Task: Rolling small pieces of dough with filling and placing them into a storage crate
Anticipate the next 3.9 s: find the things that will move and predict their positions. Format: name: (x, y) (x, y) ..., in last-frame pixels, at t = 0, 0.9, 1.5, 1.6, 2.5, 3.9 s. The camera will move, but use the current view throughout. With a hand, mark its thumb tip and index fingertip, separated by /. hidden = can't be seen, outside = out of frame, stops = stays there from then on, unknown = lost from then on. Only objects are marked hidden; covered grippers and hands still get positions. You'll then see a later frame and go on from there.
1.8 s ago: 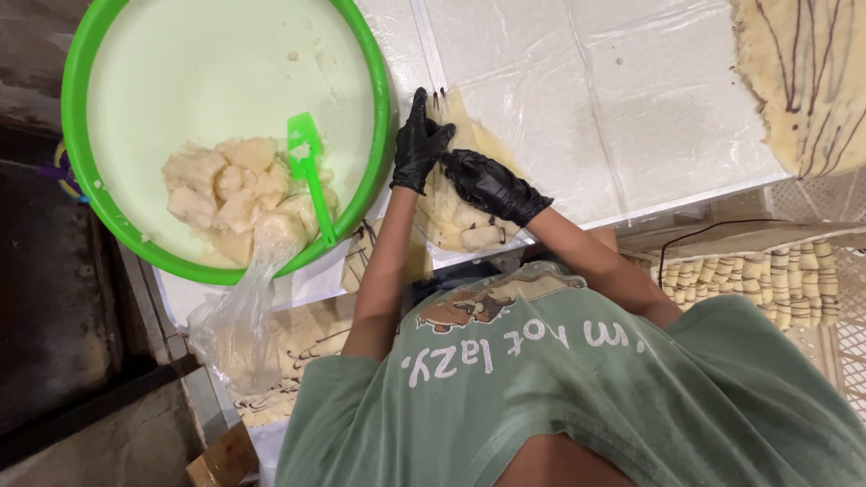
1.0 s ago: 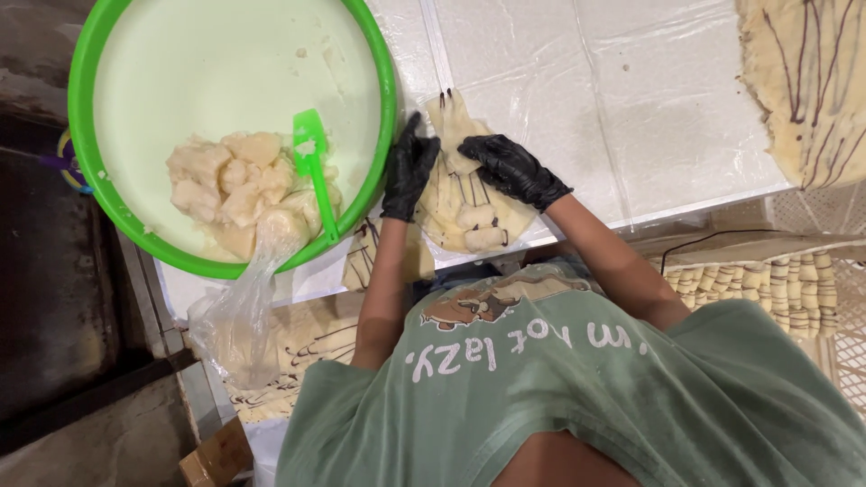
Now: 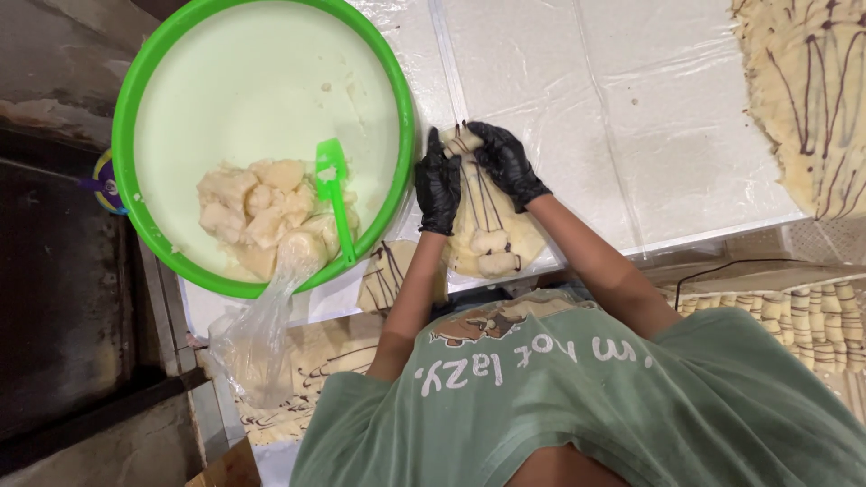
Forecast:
chocolate-striped filled dough roll: (460, 139) (460, 112) (655, 298) (663, 327) (801, 379) hidden
left hand: (459, 155)/(444, 130) (453, 122)/(450, 109) (646, 294)/(643, 287) (669, 314)/(668, 306) (728, 231)/(760, 187) (725, 226)/(755, 186)
right hand: (470, 151)/(468, 125) (457, 115)/(449, 94) (665, 300)/(668, 272) (680, 319)/(683, 293) (794, 381)/(805, 373) (777, 370)/(811, 373)

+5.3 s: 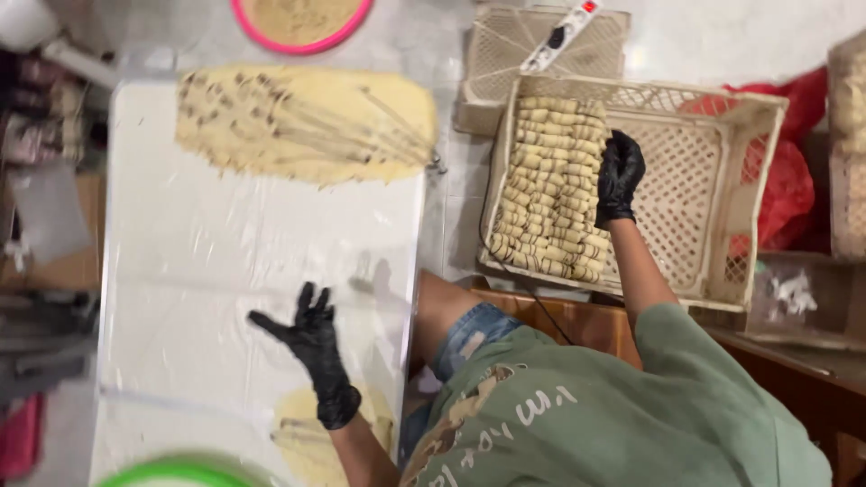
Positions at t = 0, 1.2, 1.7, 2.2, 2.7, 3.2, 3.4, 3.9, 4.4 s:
chocolate-striped filled dough roll: (309, 433) (339, 420) (342, 418) (344, 418) (335, 411) (328, 423) (326, 425) (326, 420) (335, 404)
left hand: (254, 314)/(302, 287) (362, 445)/(337, 434) (357, 459)/(349, 451) (362, 447)/(344, 437) (337, 441)/(328, 437) (323, 459)/(304, 453) (326, 477)/(307, 471) (347, 442)/(315, 444) (355, 424)/(321, 438)
right hand: (612, 138)/(618, 127) (339, 445)/(331, 454) (350, 442)/(357, 428) (327, 433)/(327, 428) (319, 439)/(309, 429) (313, 470)/(307, 456) (326, 469)/(319, 467) (336, 464)/(310, 458) (356, 428)/(315, 412)

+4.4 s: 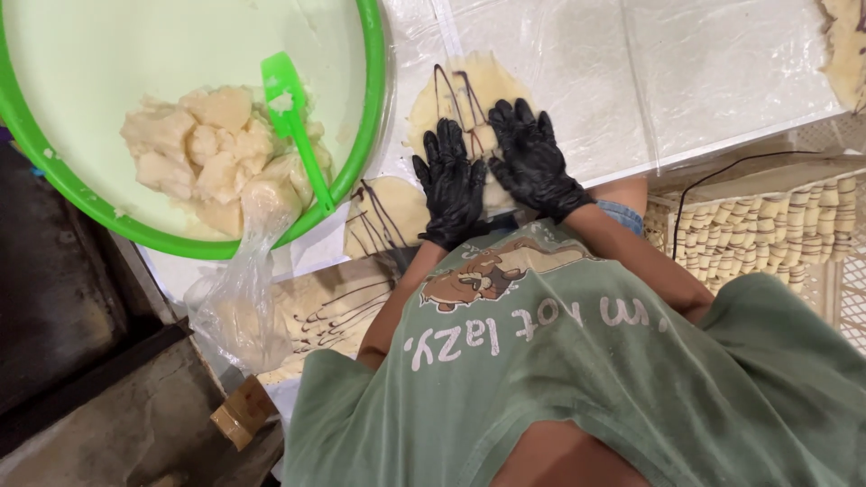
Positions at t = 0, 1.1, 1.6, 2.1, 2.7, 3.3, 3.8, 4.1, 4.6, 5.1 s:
chocolate-striped filled dough roll: (474, 124) (488, 113) (480, 107) (475, 105) (465, 116) (469, 102) (462, 84) (458, 71) (506, 60) (691, 233)
left hand: (479, 160)/(448, 129) (493, 140)/(492, 121) (459, 110)/(455, 78) (469, 106)/(454, 73) (460, 139)/(445, 117) (468, 138)/(458, 104) (463, 91)/(438, 63) (444, 75)/(414, 45) (483, 80)/(483, 67) (643, 193)/(671, 171)
right hand: (491, 165)/(495, 112) (521, 141)/(524, 114) (507, 128)/(513, 110) (455, 163)/(456, 138) (484, 152)/(470, 130) (489, 128)/(491, 99) (474, 89)/(476, 55) (482, 51)/(480, 31) (523, 49)/(521, 18) (674, 247)/(692, 227)

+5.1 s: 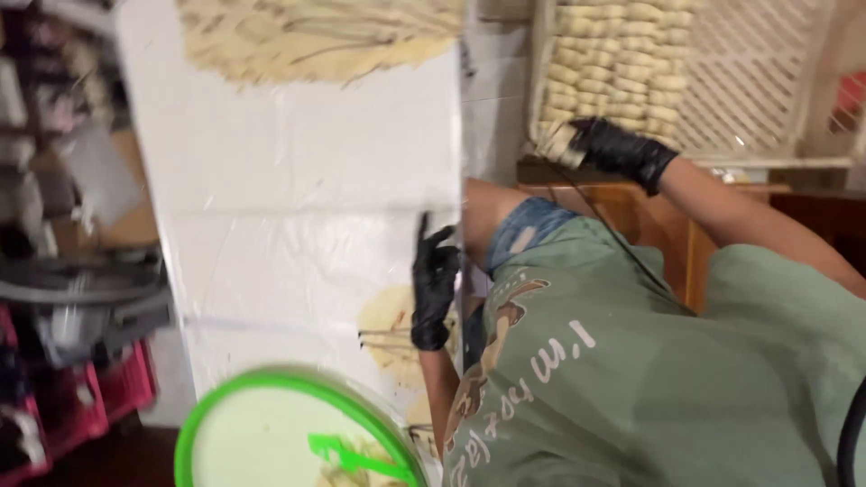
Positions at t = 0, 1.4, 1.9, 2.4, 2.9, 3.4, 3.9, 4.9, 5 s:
chocolate-striped filled dough roll: (560, 143) (652, 1) hidden hidden hidden hidden hidden hidden hidden
right hand: (569, 164)/(555, 140) outside outside outside (434, 232)/(411, 215) (410, 327)/(381, 320) (415, 346)/(390, 348) (411, 299)/(386, 295) (412, 297)/(389, 295)

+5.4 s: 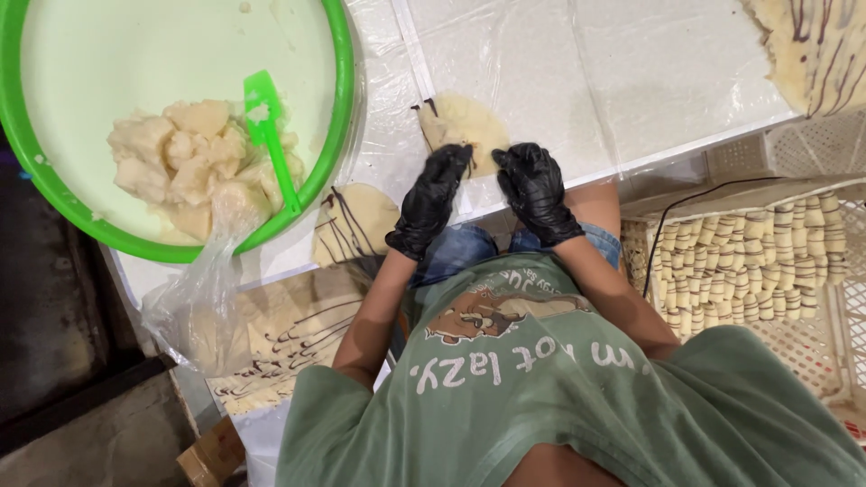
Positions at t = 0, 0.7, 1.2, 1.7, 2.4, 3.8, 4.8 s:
chocolate-striped filled dough roll: (463, 135) (458, 139) (453, 139) (449, 139) (442, 144) (419, 109) (514, 126)
left hand: (463, 162)/(460, 142) (446, 150)/(435, 123) (450, 171)/(442, 129) (446, 155)/(430, 118) (439, 172)/(431, 152) (403, 92)/(388, 75) (503, 131)/(497, 96)
right hand: (497, 167)/(495, 147) (465, 166)/(464, 152) (463, 152)/(468, 148) (476, 157)/(474, 152) (451, 176)/(445, 155) (425, 97)/(425, 70) (532, 119)/(531, 90)

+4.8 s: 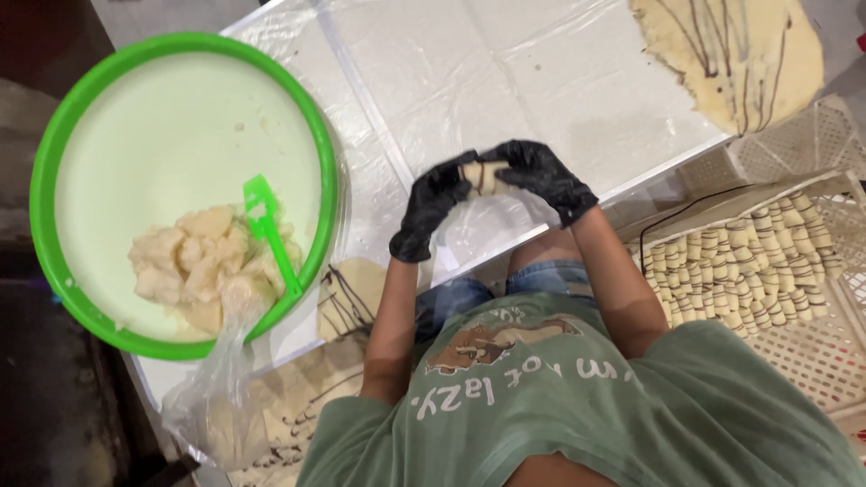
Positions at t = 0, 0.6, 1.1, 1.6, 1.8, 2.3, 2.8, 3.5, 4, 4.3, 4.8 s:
chocolate-striped filled dough roll: (484, 176) (769, 280) (818, 320) hidden hidden hidden hidden hidden hidden hidden hidden
left hand: (473, 182)/(462, 154) (640, 215)/(656, 171) (643, 215)/(652, 166) (649, 210)/(663, 162) (646, 206)/(660, 160) (646, 204)/(663, 158) (652, 200)/(668, 156) (653, 200)/(669, 155) (650, 198)/(664, 156) stops
right hand: (495, 168)/(490, 144) (758, 276)/(749, 261) (824, 321)/(849, 309) (836, 291)/(838, 289) (820, 290)/(840, 280) (809, 251)/(851, 265) outside (847, 272)/(863, 271) outside (848, 271)/(855, 262) (817, 264)/(841, 256)

